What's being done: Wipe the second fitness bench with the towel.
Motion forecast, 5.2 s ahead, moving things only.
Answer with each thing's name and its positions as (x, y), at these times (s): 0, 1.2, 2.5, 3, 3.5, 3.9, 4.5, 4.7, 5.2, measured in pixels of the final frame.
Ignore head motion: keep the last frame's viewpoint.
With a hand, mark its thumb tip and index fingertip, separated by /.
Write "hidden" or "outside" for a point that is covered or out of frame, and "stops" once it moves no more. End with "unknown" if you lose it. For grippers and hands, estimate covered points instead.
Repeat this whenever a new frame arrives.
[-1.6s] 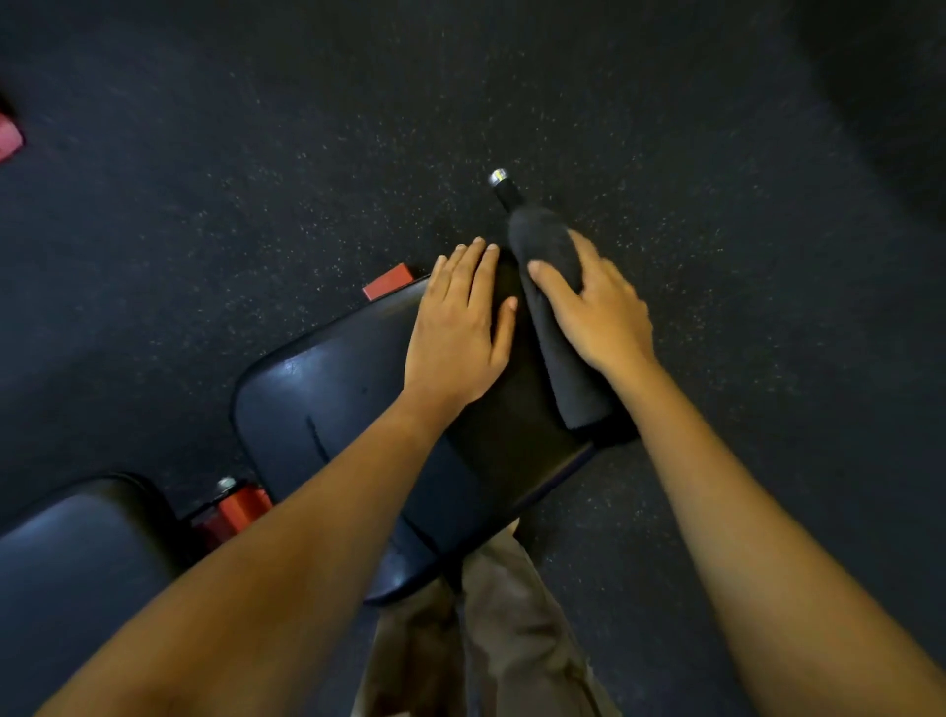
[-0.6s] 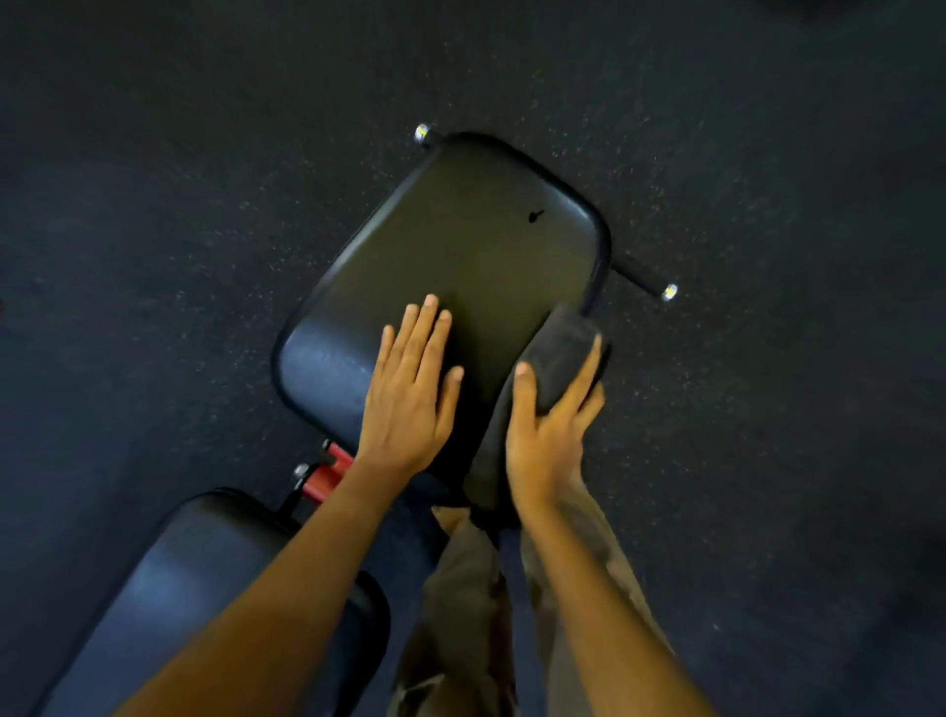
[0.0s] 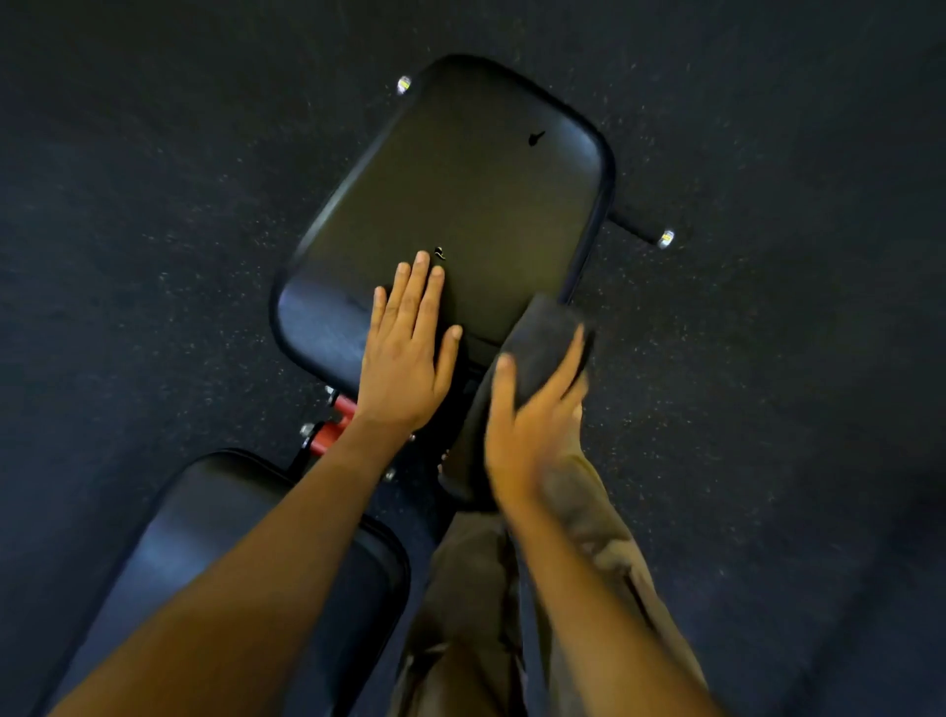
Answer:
dark grey towel with lime-green markings: (517, 396) (468, 396) (494, 196) (519, 143) (479, 91) (535, 110) (498, 113) (474, 155) (432, 230)
left hand: (453, 320)/(432, 263) (347, 495)/(311, 456) (407, 334)/(349, 320) (434, 247)/(376, 238) (441, 226)/(371, 226) (440, 226)/(370, 226) (440, 229)/(372, 229) (425, 242)/(372, 236) (416, 360)/(352, 354)
right hand: (500, 351)/(569, 329) (455, 464)/(383, 442) (425, 219)/(401, 144) (459, 189)/(416, 116) (397, 87)/(384, 22) (455, 111)/(453, 26) (426, 128)/(412, 47) (427, 213)/(386, 147) (390, 298)/(336, 239)

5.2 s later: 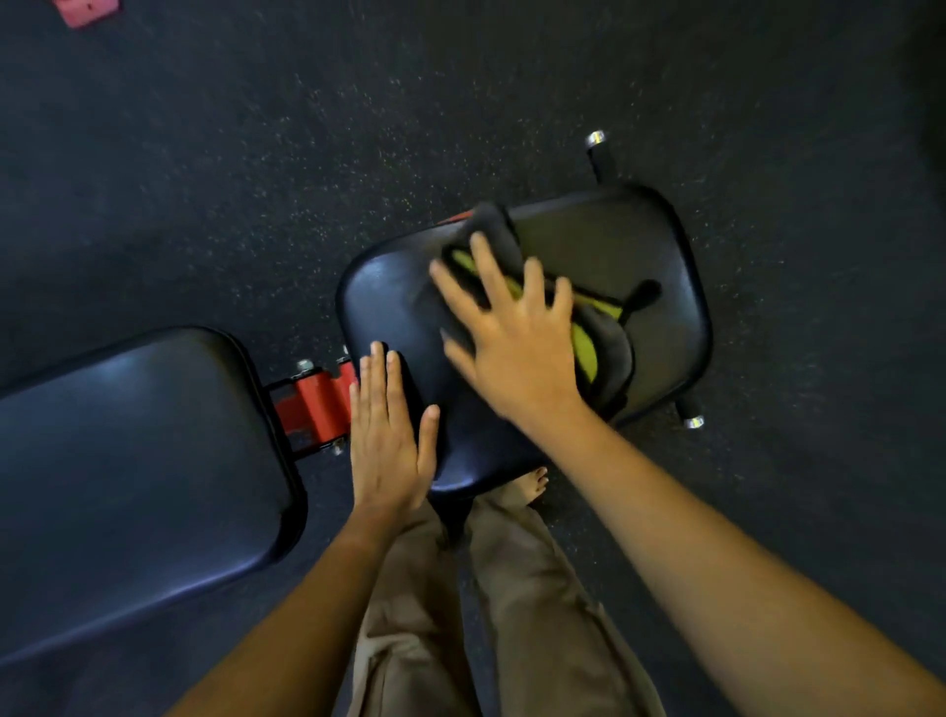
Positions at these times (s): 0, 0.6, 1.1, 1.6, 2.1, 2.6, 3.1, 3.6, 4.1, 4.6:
dark grey towel with lime-green markings: (526, 313) (556, 361) (536, 364) (398, 359) (431, 418) (470, 453) (554, 406) (574, 317) (578, 260) (688, 320)
left hand: (432, 397)/(388, 349) (426, 407)/(383, 357) (407, 414)/(354, 371) (362, 448)/(317, 402) (304, 485)/(274, 443) (328, 470)/(300, 429) (426, 421)/(389, 376) (450, 387)/(406, 343) (507, 332)/(468, 281) (578, 330)/(546, 277)
right hand: (452, 337)/(448, 261) (490, 378)/(489, 306) (469, 370)/(477, 297) (335, 388)/(319, 321) (384, 468)/(342, 412) (425, 496)/(381, 441) (505, 441)/(480, 376) (510, 330)/(507, 257) (502, 261)/(512, 191) (681, 260)/(732, 232)

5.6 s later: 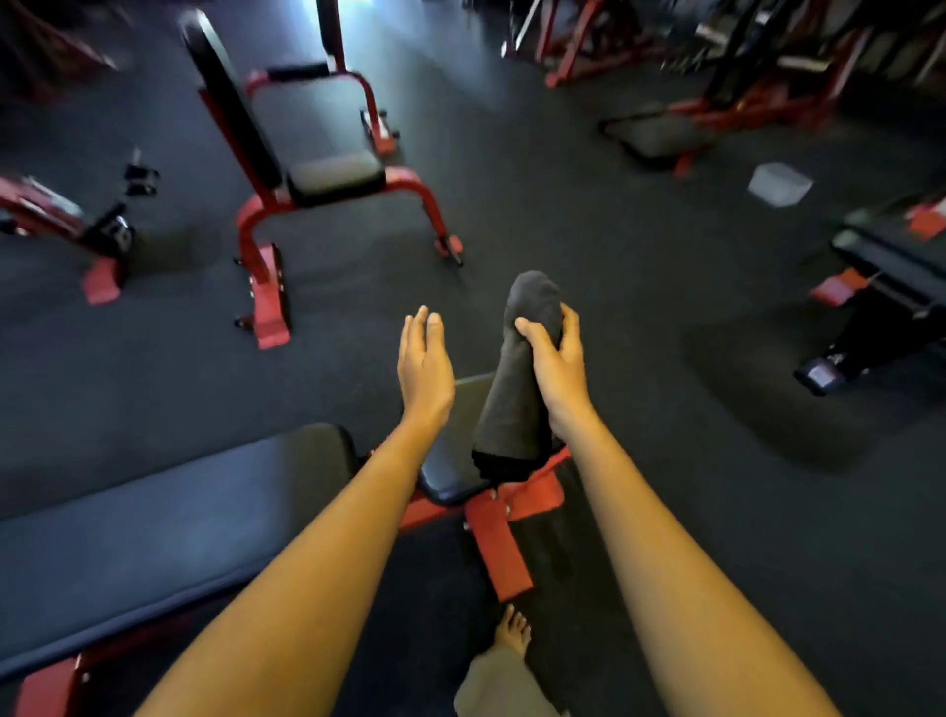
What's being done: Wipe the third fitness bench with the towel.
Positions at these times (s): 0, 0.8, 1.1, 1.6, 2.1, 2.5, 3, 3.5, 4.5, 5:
dark grey towel with lime-green markings: (520, 378) outside outside outside outside outside outside outside (201, 28) (207, 25)
left hand: (432, 316)/(423, 304) outside outside outside outside outside outside outside (174, 20)/(166, 28) (198, 28)/(187, 31)
right hand: (518, 323)/(534, 301) outside outside outside outside outside outside outside (179, 19)/(179, 24) (175, 8)/(178, 18)

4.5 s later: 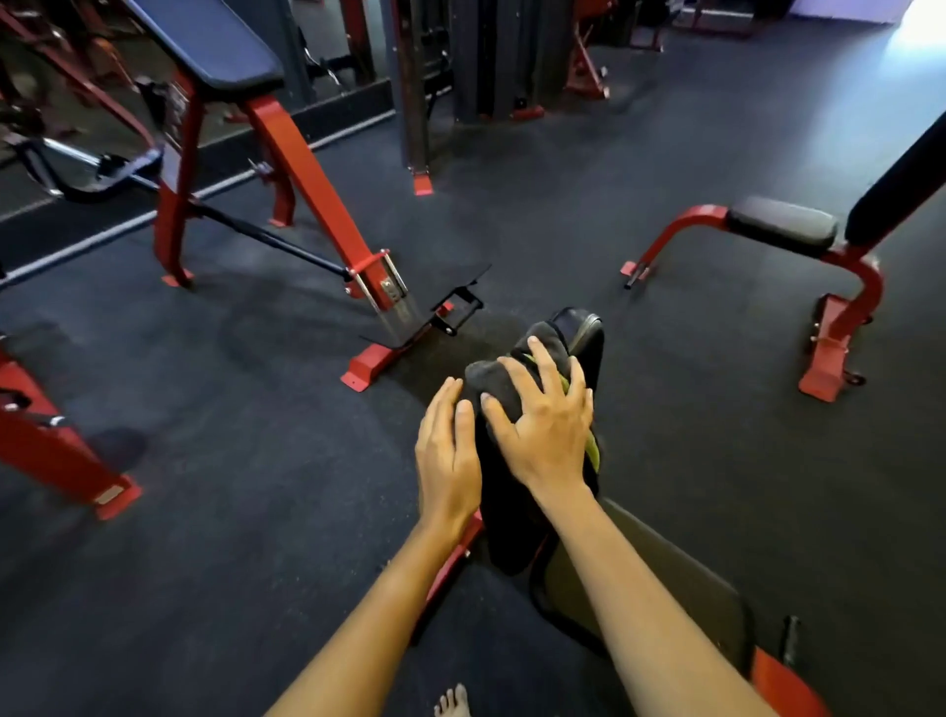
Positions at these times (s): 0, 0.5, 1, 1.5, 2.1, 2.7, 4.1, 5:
dark grey towel with lime-green markings: (532, 407) (580, 354) (585, 346) (589, 345) (588, 351) (560, 424) (574, 464) (592, 429)
left hand: (463, 403)/(458, 373) (525, 403)/(510, 375) (524, 402)/(508, 378) (526, 403)/(509, 377) (524, 412)/(501, 380) (541, 468)/(503, 428) (523, 490)/(500, 475) (535, 485)/(527, 474)
right hand: (486, 391)/(503, 359) (533, 311)/(541, 303) (541, 305)/(550, 295) (551, 298)/(560, 287) (546, 316)/(549, 303) (532, 437)/(535, 382) (541, 477)/(555, 443) (565, 437)/(574, 405)

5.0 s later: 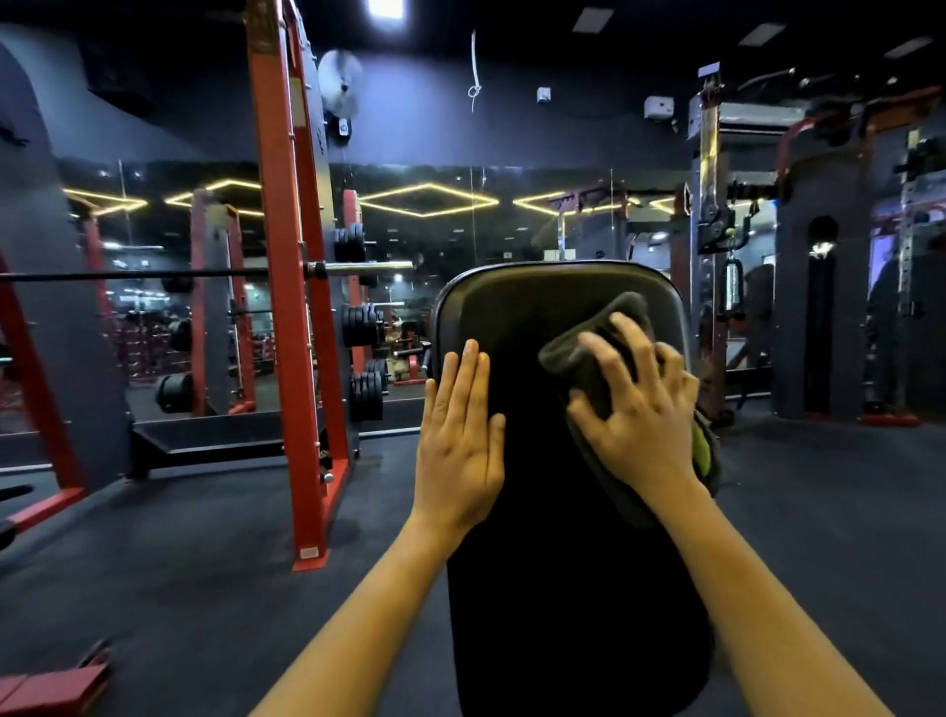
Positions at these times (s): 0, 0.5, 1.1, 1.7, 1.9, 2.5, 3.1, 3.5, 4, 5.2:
dark grey towel with lime-green markings: (628, 407) (673, 422) (691, 408) (665, 366) (602, 343) (597, 379) (532, 342) (566, 430) (594, 461) (644, 503)
left hand: (494, 408)/(472, 351) (515, 397)/(482, 336) (523, 386)/(488, 325) (522, 383)/(486, 325) (521, 383)/(485, 325) (482, 418)/(452, 358) (473, 459)/(447, 399) (478, 480)/(449, 419) (480, 489)/(449, 433) (480, 498)/(448, 444)
right hand: (572, 388)/(584, 332) (619, 400)/(634, 346) (654, 347)/(684, 302) (634, 300)/(674, 272) (529, 311)/(551, 262) (535, 351)/(559, 297) (466, 292)/(490, 250) (512, 391)/(539, 342) (533, 423)/(569, 372) (612, 446)/(656, 405)

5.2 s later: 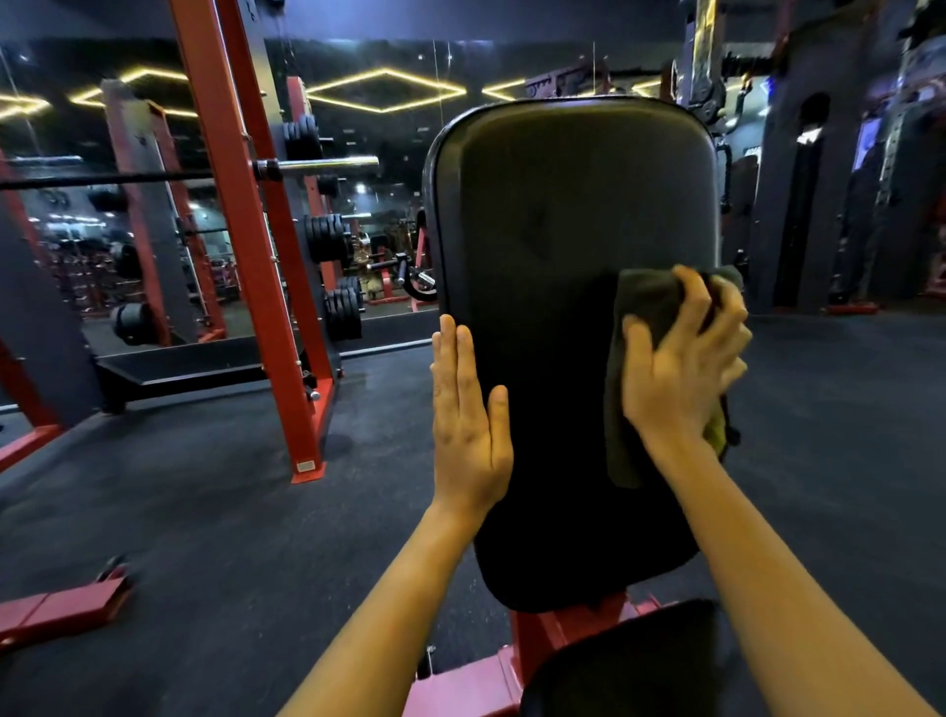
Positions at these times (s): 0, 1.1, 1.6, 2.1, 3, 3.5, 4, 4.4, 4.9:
dark grey towel with lime-green markings: (668, 373) (581, 319) (534, 421) (625, 511) (653, 500) (621, 527) (593, 544) (625, 540) (675, 532)
left hand: (495, 380)/(456, 323) (481, 396)/(443, 346) (487, 498)/(454, 446) (498, 584)/(470, 518) (541, 473)/(527, 406) (539, 422)/(549, 359) (541, 421)/(549, 361) (544, 422)/(554, 360) (617, 415)/(627, 351)
right hand: (637, 315)/(684, 268) (517, 279)/(561, 215) (475, 430)/(484, 374) (582, 487)/(623, 435) (648, 463)/(707, 433) (634, 472)/(685, 457) (576, 481)/(627, 457) (644, 482)/(693, 483) (692, 482)/(739, 472)

